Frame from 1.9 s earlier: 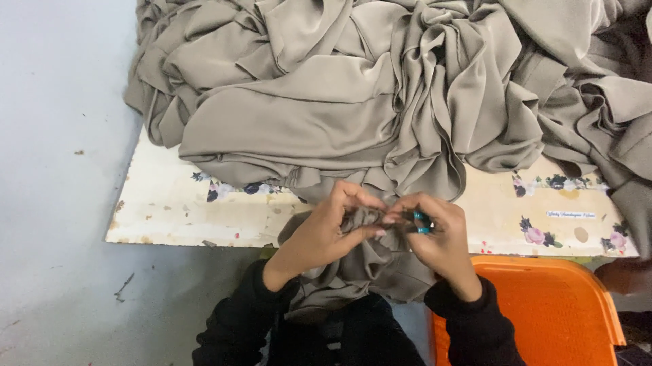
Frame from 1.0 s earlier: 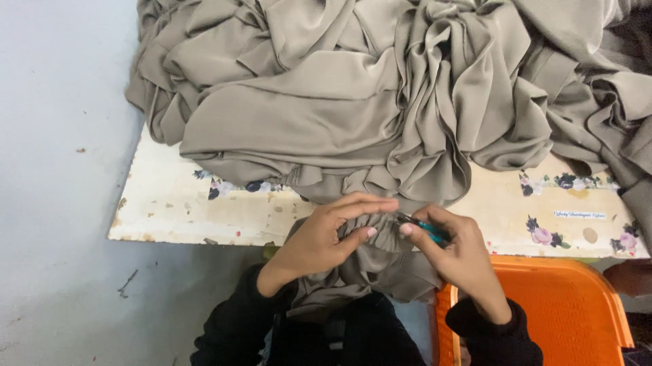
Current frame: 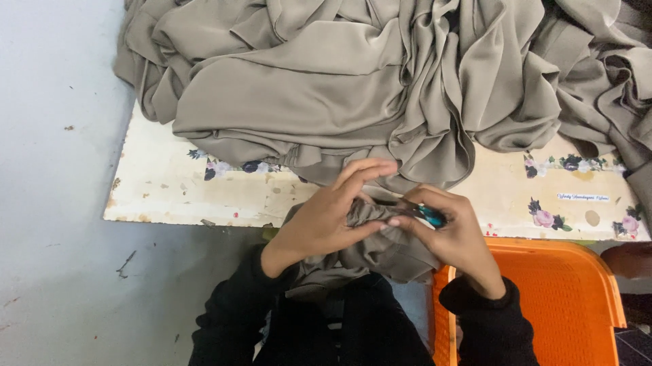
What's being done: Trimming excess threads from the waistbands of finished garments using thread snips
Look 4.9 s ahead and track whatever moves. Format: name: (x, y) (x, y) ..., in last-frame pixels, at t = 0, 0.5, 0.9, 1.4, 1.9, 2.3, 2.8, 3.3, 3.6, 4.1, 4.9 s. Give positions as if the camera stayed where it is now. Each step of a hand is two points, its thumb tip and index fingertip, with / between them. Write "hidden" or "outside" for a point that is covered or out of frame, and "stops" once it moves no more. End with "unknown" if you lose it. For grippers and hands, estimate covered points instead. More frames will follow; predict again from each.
teal thread snips: (424, 213) (443, 227) (441, 219) (447, 205) (503, 183) (421, 203) (455, 183) (440, 205) (446, 205) (413, 221) (408, 225)
left hand: (384, 228)/(394, 172) (382, 230)/(357, 201) (376, 223)/(359, 216) (388, 229)/(373, 217) (378, 220)/(360, 208) (383, 218)/(369, 206) (380, 219)/(368, 205) (385, 238)/(366, 194) (390, 239)/(357, 201) (382, 218)/(362, 206) (381, 214)/(368, 205)
right hand: (393, 225)/(396, 210) (420, 212)/(419, 214) (406, 215)/(412, 199) (402, 208)/(407, 209) (475, 177)/(473, 167) (382, 204)/(387, 202) (425, 185)/(422, 190) (414, 199)/(409, 197) (419, 192)/(420, 190) (396, 220)/(411, 206) (393, 222)/(404, 216)

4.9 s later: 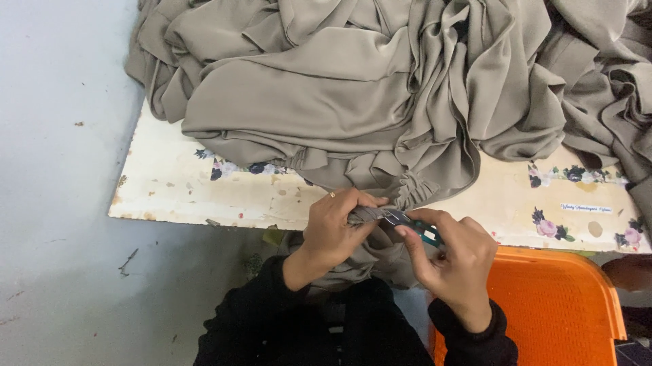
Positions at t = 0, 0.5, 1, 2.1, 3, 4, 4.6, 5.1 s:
teal thread snips: (415, 228) (413, 230) (419, 247) (418, 232) (424, 259) (426, 232) (423, 231) (445, 219)
taupe garment with elastic waistband: (369, 247) (369, 249) (371, 237) (371, 236) (372, 239) (374, 235) (374, 233) (380, 241)
left hand: (387, 216)/(374, 208) (388, 221)/(381, 208) (381, 218)/(382, 207) (382, 211)/(366, 207) (387, 212)/(379, 206) (364, 189)/(368, 195) (380, 237)/(377, 188) (376, 214)/(387, 221)
right hand: (400, 224)/(410, 219) (400, 227)/(409, 220) (402, 234)/(404, 221) (403, 230)/(422, 222) (405, 244)/(400, 245) (399, 231)/(411, 222) (403, 220)/(427, 196) (414, 205)/(417, 194)

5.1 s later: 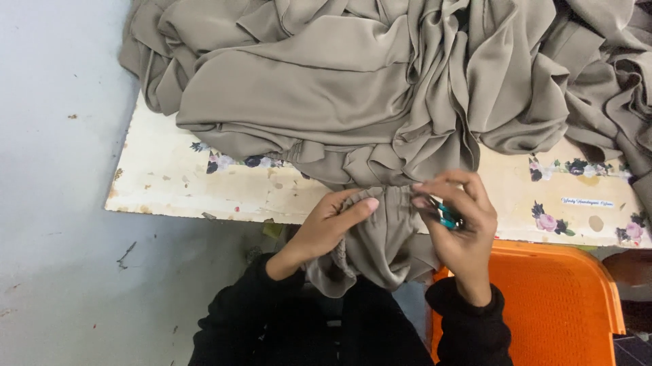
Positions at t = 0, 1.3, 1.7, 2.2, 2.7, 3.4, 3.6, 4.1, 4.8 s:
teal thread snips: (443, 213) (420, 226) (433, 231) (423, 236) (442, 231) (436, 227) (423, 236) (414, 240) (445, 249)
left hand: (373, 208)/(384, 215) (372, 210)/(377, 215) (374, 208)/(368, 219) (377, 220)/(376, 224) (367, 202)/(368, 205) (381, 214)/(379, 215) (370, 202)/(367, 202) (376, 203)/(374, 203) (371, 198)/(369, 197)
right hand: (412, 199)/(414, 188) (411, 221)/(419, 217) (402, 239)/(416, 215) (388, 225)/(389, 222) (417, 245)/(426, 227) (410, 224)/(416, 212) (411, 240)/(421, 224) (398, 237)/(414, 233) (450, 242)/(439, 249)

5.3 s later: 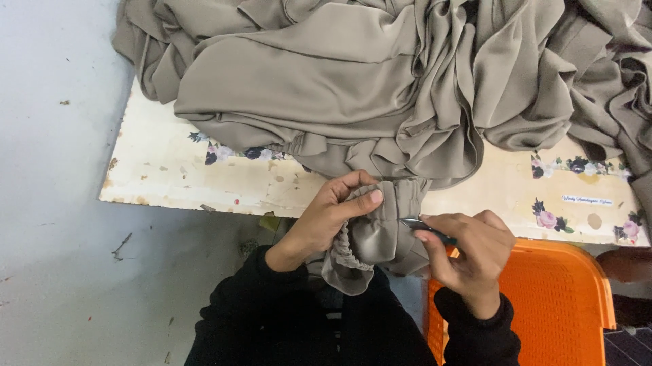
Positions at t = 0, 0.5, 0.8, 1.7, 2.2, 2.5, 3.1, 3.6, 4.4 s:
teal thread snips: (428, 229) (432, 232) (422, 232) (425, 216) (436, 225) (441, 226) (421, 231) (426, 240) (424, 225)
taupe garment with elastic waistband: (377, 234) (377, 235) (374, 241) (372, 244) (373, 249) (372, 241) stops
left hand: (381, 196)/(378, 199) (373, 209)/(359, 211) (379, 199)/(379, 207) (386, 206)/(399, 208) (381, 220)/(392, 219) (369, 204)/(372, 221) (370, 206)/(373, 224) (370, 206)/(372, 222) (366, 218)/(369, 232)
right hand: (416, 230)/(429, 226) (418, 233)/(424, 223) (404, 231)/(417, 214) (405, 215)/(411, 207) (407, 236)/(409, 210) (419, 224)/(431, 205) (409, 230)/(423, 219) (411, 239)/(432, 229) (410, 229)/(419, 220)

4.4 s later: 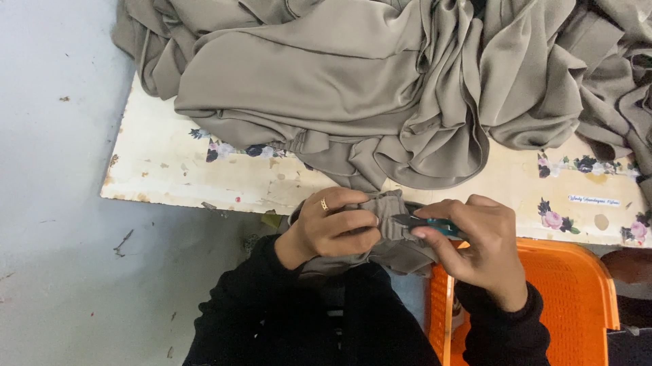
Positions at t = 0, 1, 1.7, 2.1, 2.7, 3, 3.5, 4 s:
teal thread snips: (428, 225) (447, 222) (427, 219) (420, 222) (431, 235) (448, 240) (477, 266) (566, 253)
left hand: (368, 218)/(372, 231) (377, 224)/(369, 234) (366, 226)/(364, 235) (367, 225)/(365, 237) (389, 254)/(384, 206) (393, 224)/(376, 227) (396, 243)/(372, 234) (387, 238)/(362, 235)
right hand: (414, 229)/(422, 219) (418, 230)/(427, 198) (405, 223)/(414, 204) (401, 220)/(405, 208) (408, 220)/(403, 216) (419, 230)/(419, 230) (447, 247)/(456, 253) (540, 220)/(544, 229)

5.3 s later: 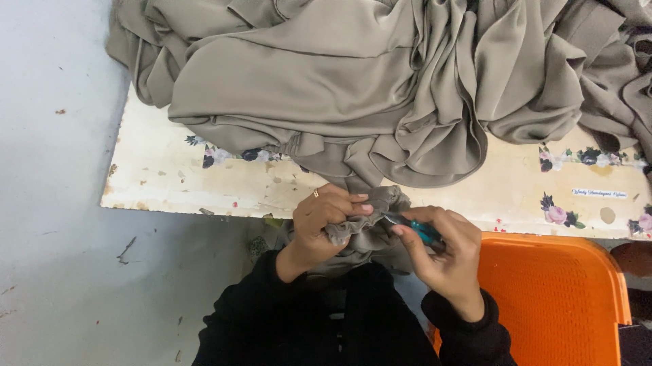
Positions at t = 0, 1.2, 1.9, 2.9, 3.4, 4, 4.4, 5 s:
teal thread snips: (415, 229) (413, 234) (417, 234) (418, 245) (474, 220) (428, 253) (418, 246) (448, 247)
left hand: (361, 221)/(344, 228) (364, 228)/(343, 234) (357, 233)/(357, 245) (363, 266)/(351, 264) (351, 271)/(353, 256) (360, 265)/(349, 259) (363, 272)/(355, 264) (369, 262)/(363, 251)
right hand: (396, 227)/(405, 221) (393, 231)/(405, 225) (397, 234)/(409, 227) (397, 241)/(402, 240) (446, 220)/(440, 225) (409, 249)/(418, 255) (400, 245)/(405, 247) (424, 239)/(421, 235)

